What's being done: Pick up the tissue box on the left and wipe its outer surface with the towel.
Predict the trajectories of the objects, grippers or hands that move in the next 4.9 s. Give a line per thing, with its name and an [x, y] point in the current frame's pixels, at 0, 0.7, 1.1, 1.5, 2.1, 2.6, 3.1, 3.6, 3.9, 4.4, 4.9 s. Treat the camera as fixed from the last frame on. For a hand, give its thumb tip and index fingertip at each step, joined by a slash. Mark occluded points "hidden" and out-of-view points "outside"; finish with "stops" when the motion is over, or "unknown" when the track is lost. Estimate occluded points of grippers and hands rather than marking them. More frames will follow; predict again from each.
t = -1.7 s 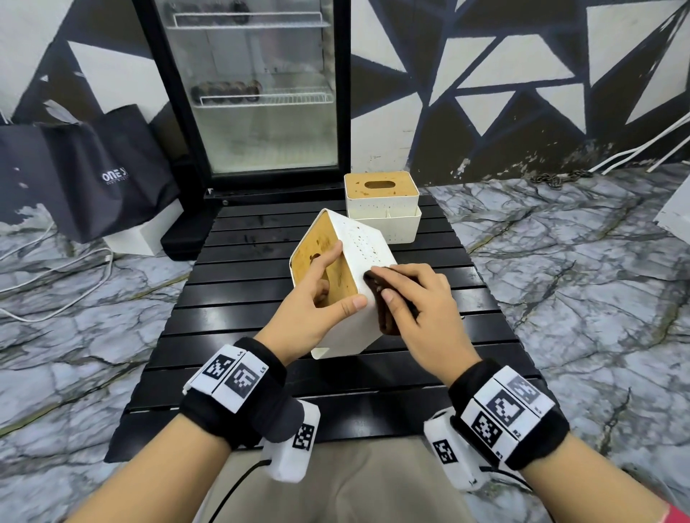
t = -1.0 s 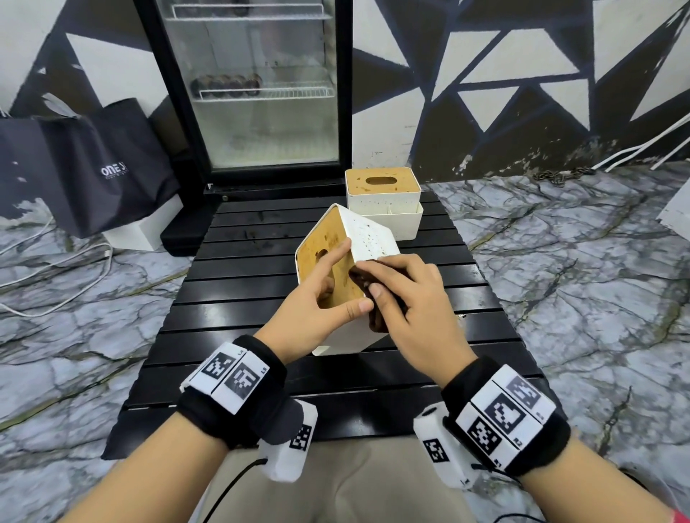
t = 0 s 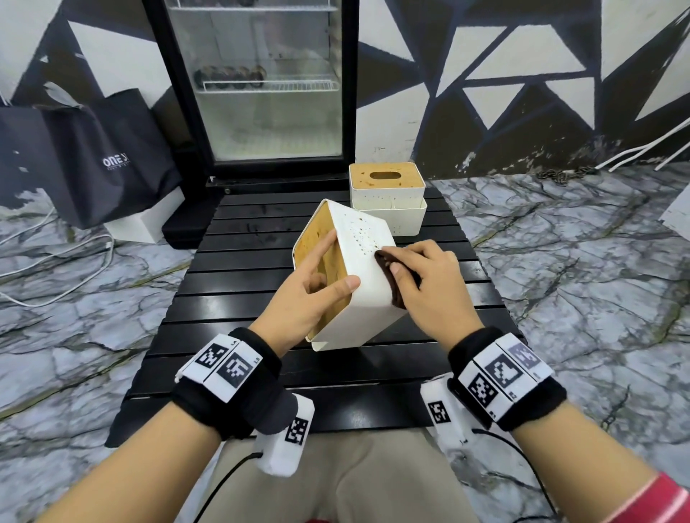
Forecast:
white tissue box with wooden lid: [348, 275] [346, 275] [346, 276] [351, 275] [357, 276] [356, 277] [365, 278] [368, 278] [367, 277] [363, 277] [359, 274]
folded dark brown towel: [395, 277] [384, 276] [379, 276] [377, 272] [378, 275] [391, 280] [402, 261] [397, 247] [397, 248] [377, 256] [376, 293]
left hand: [357, 280]/[339, 229] [361, 294]/[337, 222] [363, 297]/[336, 213] [365, 306]/[346, 217] [373, 314]/[355, 221] [367, 315]/[353, 223] [372, 322]/[362, 225] [373, 318]/[365, 225] [374, 319]/[365, 224] [374, 310]/[360, 220] [372, 304]/[358, 218]
right hand: [393, 263]/[380, 246] [390, 266]/[378, 245] [383, 266]/[371, 244] [382, 260]/[370, 240] [382, 263]/[370, 240] [397, 267]/[384, 245] [406, 249]/[396, 229] [397, 237]/[386, 214] [400, 236]/[389, 214] [380, 247]/[370, 221] [380, 284]/[367, 256]

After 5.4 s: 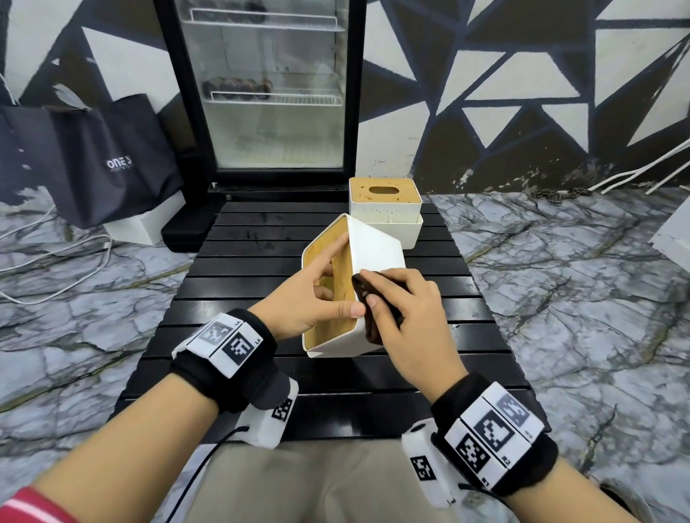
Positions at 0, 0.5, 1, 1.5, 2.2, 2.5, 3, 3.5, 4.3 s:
folded dark brown towel: [369, 306] [373, 255] [383, 250] [392, 286] [375, 296] [385, 295] [385, 283] [378, 270] [400, 263]
left hand: [365, 309]/[352, 229] [370, 323]/[361, 236] [372, 327]/[362, 237] [362, 313]/[348, 230] [371, 305]/[356, 227] [374, 311]/[358, 228] [371, 324]/[358, 235] [369, 336]/[358, 242] [368, 336]/[360, 242]
right hand: [373, 295]/[360, 268] [377, 242]/[367, 221] [388, 239]/[380, 218] [398, 277]/[390, 254] [382, 289]/[372, 263] [392, 287]/[382, 263] [387, 274]/[379, 251] [384, 259]/[378, 234] [404, 252]/[399, 230]

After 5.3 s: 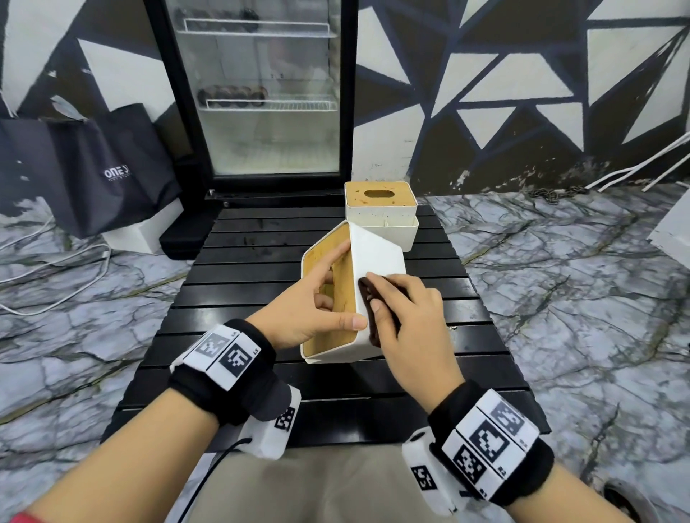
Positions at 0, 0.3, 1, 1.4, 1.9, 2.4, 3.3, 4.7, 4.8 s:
white tissue box with wooden lid: [354, 292] [355, 294] [362, 297] [360, 302] [348, 324] [342, 311] [339, 299] stops
folded dark brown towel: [373, 308] [380, 291] [374, 264] [398, 263] [397, 283] [395, 308] [380, 315] [368, 309] [363, 306]
left hand: [367, 327]/[355, 238] [368, 332]/[357, 242] [375, 347]/[365, 249] [364, 355]/[358, 251] [348, 302]/[330, 235] [347, 307]/[337, 255] [351, 305]/[323, 238] [351, 301]/[328, 239] [354, 299]/[328, 237]
right hand: [377, 300]/[367, 274] [385, 283]/[377, 257] [378, 250]/[368, 225] [397, 249]/[385, 229] [396, 267]/[379, 245] [392, 294]/[377, 274] [382, 302]/[366, 285] [369, 293]/[354, 276] [365, 291]/[351, 274]

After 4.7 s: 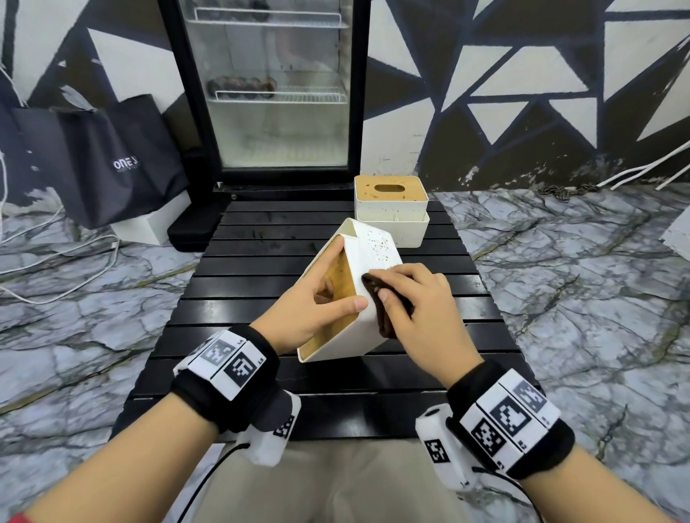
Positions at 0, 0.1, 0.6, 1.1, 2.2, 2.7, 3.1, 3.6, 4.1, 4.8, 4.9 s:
white tissue box with wooden lid: [350, 291] [349, 291] [349, 292] [354, 292] [354, 293] [362, 294] stops
folded dark brown towel: [381, 304] [376, 301] [402, 308] [396, 307] [382, 290] [378, 273] [379, 274] [381, 271] [386, 301] [386, 281] [382, 292]
left hand: [363, 296]/[342, 233] [367, 294]/[341, 231] [357, 297]/[337, 232] [363, 304]/[347, 234] [369, 309]/[350, 236] [375, 316]/[360, 237] [378, 318]/[364, 238] [378, 318]/[365, 238] [370, 313]/[358, 236] [382, 318]/[371, 240] [378, 318]/[369, 240]
right hand: [382, 288]/[367, 270] [378, 286]/[364, 269] [405, 293]/[390, 277] [398, 292]/[384, 275] [384, 276]/[372, 256] [379, 259]/[369, 240] [382, 262]/[371, 241] [383, 256]/[372, 236] [390, 290]/[377, 268] [389, 273]/[378, 250] [388, 282]/[375, 257]

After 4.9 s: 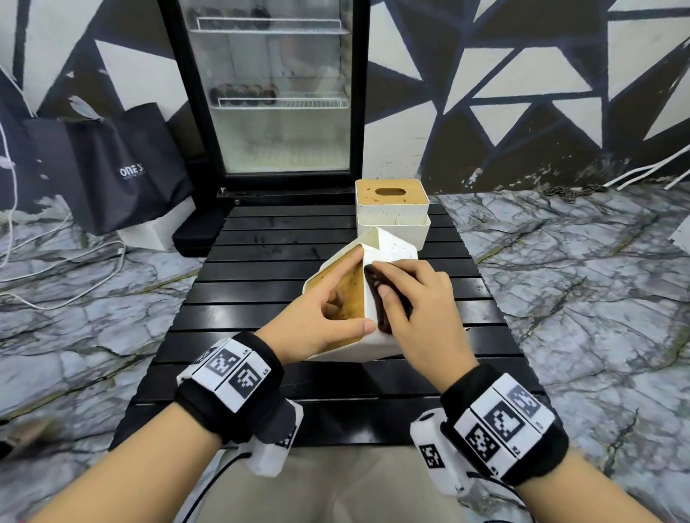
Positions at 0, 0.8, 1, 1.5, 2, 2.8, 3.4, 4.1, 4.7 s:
folded dark brown towel: [381, 297] [381, 321] [400, 313] [405, 294] [412, 280] [398, 268] [371, 309] [384, 313] [388, 299]
left hand: [376, 324]/[368, 244] [359, 302]/[351, 245] [360, 308]/[349, 246] [366, 318]/[358, 249] [371, 321]/[364, 250] [371, 323]/[361, 251] [366, 312]/[355, 246] stops
right hand: [387, 287]/[374, 262] [388, 315]/[375, 290] [405, 303]/[393, 282] [411, 281]/[401, 259] [415, 269]/[407, 247] [402, 256]/[395, 232] [378, 303]/[367, 275] [387, 306]/[376, 277] [391, 292]/[378, 266]

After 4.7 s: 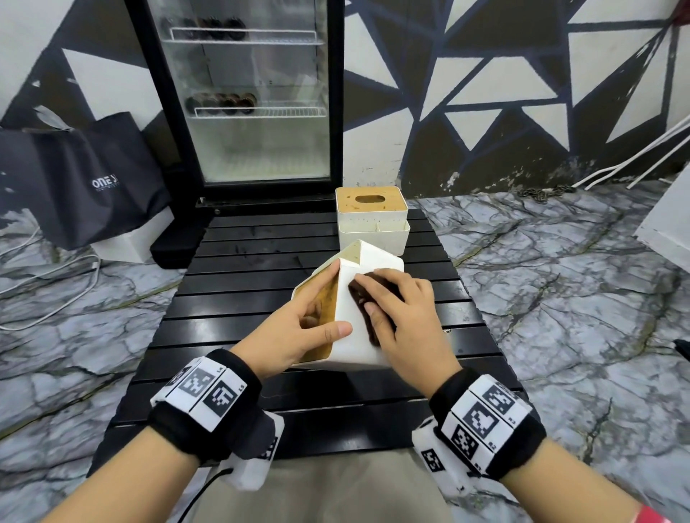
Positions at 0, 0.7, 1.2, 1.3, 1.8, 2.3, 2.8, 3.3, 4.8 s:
white tissue box with wooden lid: [350, 308] [336, 314] [325, 314] [327, 313] [375, 328] [380, 332] [379, 331] [379, 329] [373, 332]
folded dark brown towel: [369, 306] [395, 274] [360, 288] [363, 289] [435, 277] [422, 281] [424, 286] [426, 283] [394, 287]
left hand: [348, 323]/[339, 258] [301, 320]/[321, 262] [346, 327]/[318, 249] [343, 325]/[320, 252] [346, 360]/[322, 296] [363, 336]/[354, 283] [364, 340]/[353, 287] [363, 341]/[352, 286] [373, 341]/[351, 288]
right hand: [372, 300]/[359, 274] [391, 260]/[372, 243] [358, 273]/[339, 253] [360, 273]/[340, 254] [432, 260]/[419, 242] [415, 268]/[406, 256] [421, 276]/[410, 260] [424, 274]/[411, 257] [397, 285]/[387, 270]

